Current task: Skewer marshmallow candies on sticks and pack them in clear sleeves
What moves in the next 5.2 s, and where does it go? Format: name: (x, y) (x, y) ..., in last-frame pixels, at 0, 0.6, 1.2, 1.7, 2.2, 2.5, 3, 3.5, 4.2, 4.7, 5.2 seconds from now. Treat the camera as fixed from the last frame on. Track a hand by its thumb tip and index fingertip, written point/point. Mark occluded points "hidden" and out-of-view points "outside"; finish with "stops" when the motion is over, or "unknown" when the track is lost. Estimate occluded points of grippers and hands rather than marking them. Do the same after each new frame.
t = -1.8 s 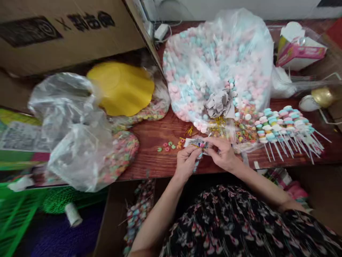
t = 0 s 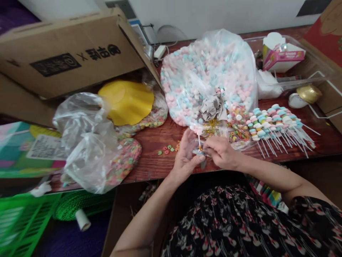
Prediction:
pastel marshmallow skewer: hidden hidden hidden (272, 125) (229, 143) (227, 144) (229, 147) (228, 146) (218, 147) stops
left hand: (202, 153)/(201, 135) (173, 182)/(178, 176) (208, 152)/(210, 151) (207, 149)/(208, 149) (203, 147)/(205, 148) (205, 147)/(206, 148) (205, 148)/(206, 149) (205, 148)/(206, 149) (206, 151)/(209, 142) (223, 159)/(218, 151) (212, 156)/(215, 138)
right hand: (204, 151)/(206, 155) (214, 164)/(212, 167) (271, 134)/(272, 133) (277, 132)/(274, 132) (251, 149)/(248, 149) (249, 149)/(245, 149) (253, 152)/(247, 151) (250, 152)/(245, 151) (240, 150)/(233, 150) (236, 144)/(233, 146) (234, 144)/(234, 147)

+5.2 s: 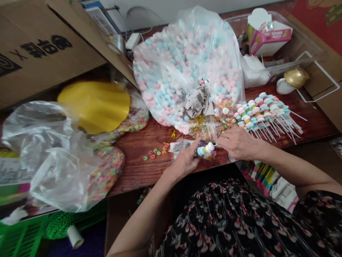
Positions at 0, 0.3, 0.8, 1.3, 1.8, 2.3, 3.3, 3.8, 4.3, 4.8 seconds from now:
pastel marshmallow skewer: (206, 150) (207, 153) (205, 151) (202, 157) (202, 154) (195, 153) (185, 172) (177, 172) (165, 182) (149, 182)
clear printed sleeve: (201, 153) (204, 155) (203, 153) (201, 157) (201, 156) (197, 158) (185, 177) (177, 174) (163, 186) (150, 187)
left hand: (201, 157)/(202, 137) (207, 160)/(207, 136) (201, 163)/(202, 140) (209, 162)/(207, 159) (204, 149)/(205, 156) (191, 149)/(195, 141) (191, 157)/(193, 164) (184, 163)/(183, 171) (168, 171)/(172, 174) (146, 173)/(151, 174)
right hand: (221, 144)/(221, 145) (219, 149)/(219, 150) (218, 148)/(219, 152) (209, 155)/(208, 156) (205, 144)/(205, 150) (196, 149)/(202, 154) (199, 156)/(190, 156) (189, 158)/(186, 159) (168, 156)/(168, 159) (160, 141)/(157, 138)

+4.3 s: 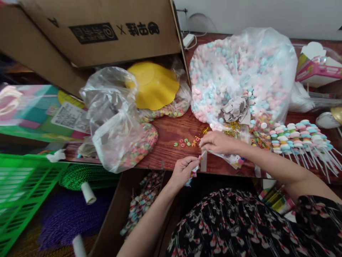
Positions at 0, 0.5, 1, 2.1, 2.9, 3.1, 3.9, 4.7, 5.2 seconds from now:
pastel marshmallow skewer: (194, 170) (181, 165) (190, 159) (220, 160) (224, 161) (225, 160) (225, 178) (240, 158) (231, 176)
clear printed sleeve: (192, 173) (181, 169) (191, 164) (218, 163) (223, 165) (223, 164) (221, 178) (240, 160) (235, 184)
gold twist tie: hidden hidden (202, 130) (231, 151) (221, 148) (221, 147) (236, 170) (229, 161) (225, 156)
left hand: (200, 161)/(200, 165) (182, 155)/(183, 158) (191, 147)/(193, 148) (225, 156)/(225, 155) (228, 154)/(227, 154) (229, 152)/(227, 152) (239, 178)/(238, 180) (242, 166)/(242, 165) (231, 166)/(221, 134)
right hand: (203, 147)/(201, 150) (192, 131)/(189, 128) (203, 127)/(199, 130) (234, 156)/(235, 157) (232, 154)/(228, 152) (233, 154)/(235, 154) (243, 182)/(238, 180) (240, 155)/(238, 157) (226, 156)/(227, 161)

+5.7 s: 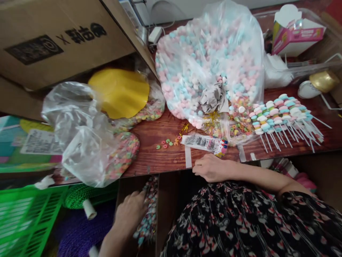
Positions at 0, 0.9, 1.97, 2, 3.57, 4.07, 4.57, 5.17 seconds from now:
pastel marshmallow skewer: hidden hidden (226, 139) (225, 139) (224, 150) (225, 151) (226, 154) (218, 148)
clear printed sleeve: hidden (208, 143) (209, 145) (209, 146) (215, 151) (218, 152) (222, 155) (215, 150)
left hand: (146, 197)/(149, 192) (210, 141)/(212, 139) (205, 142)/(205, 142) (205, 142)/(205, 143) (220, 156)/(217, 154) (227, 163)/(221, 156) (234, 172)/(231, 162) (220, 160)/(219, 154)
right hand: (196, 173)/(197, 174) (273, 131)/(271, 132) (248, 143)/(244, 142) (247, 143)/(243, 142) (241, 147)/(239, 147) (245, 149)/(243, 151) (240, 153)/(238, 153) (232, 140)/(231, 144)

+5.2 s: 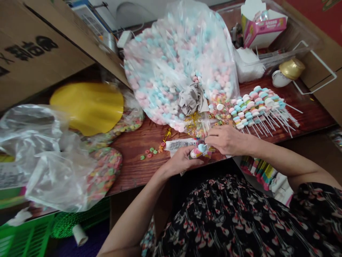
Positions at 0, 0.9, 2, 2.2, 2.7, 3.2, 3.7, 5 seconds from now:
pastel marshmallow skewer: (200, 150) (196, 156) (182, 147) (180, 149) (181, 155) (180, 162) (182, 157) (119, 197)
clear printed sleeve: (197, 153) (195, 158) (183, 151) (182, 153) (182, 161) (178, 171) (181, 160) (121, 203)
right hand: (211, 141)/(212, 145) (206, 155)/(202, 158) (183, 141)/(182, 144) (184, 142)/(176, 145) (178, 149)/(176, 148) (188, 147)/(175, 148) (189, 148)/(190, 152) (116, 155)/(116, 151)

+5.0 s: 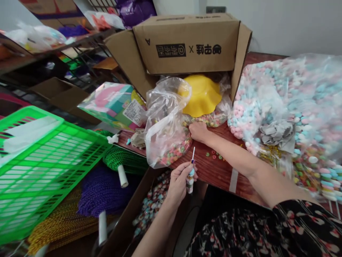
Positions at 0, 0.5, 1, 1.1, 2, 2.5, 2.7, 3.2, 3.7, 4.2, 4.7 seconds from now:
pastel marshmallow skewer: (191, 176) (212, 175) (244, 174) (246, 175) (270, 187) (261, 176) (264, 176) (266, 200) (268, 206) (281, 172) (259, 186)
clear printed sleeve: (190, 181) (211, 180) (241, 180) (243, 180) (268, 190) (259, 181) (262, 180) (262, 200) (263, 204) (280, 174) (262, 190)
gold twist tie: hidden (224, 145) (247, 163) (250, 163) (276, 183) (265, 168) (267, 170) (275, 198) (275, 204) hidden hidden
left hand: (194, 166)/(195, 166) (217, 164)/(217, 165) (249, 169)/(249, 167) (250, 168)/(249, 167) (278, 187)/(273, 190) (264, 173)/(265, 173) (267, 176)/(268, 175) (282, 203)/(275, 204) (282, 217)/(276, 213) (305, 215)/(301, 214) (264, 186)/(259, 165)
right hand: (192, 135)/(191, 131) (227, 146)/(220, 146) (254, 167)/(244, 166) (257, 168)/(248, 164) (279, 176)/(275, 181) (270, 176)/(267, 174) (269, 175)/(267, 177) (282, 203)/(277, 202) (279, 210)/(278, 211) (286, 169)/(281, 171) (269, 185)/(263, 185)

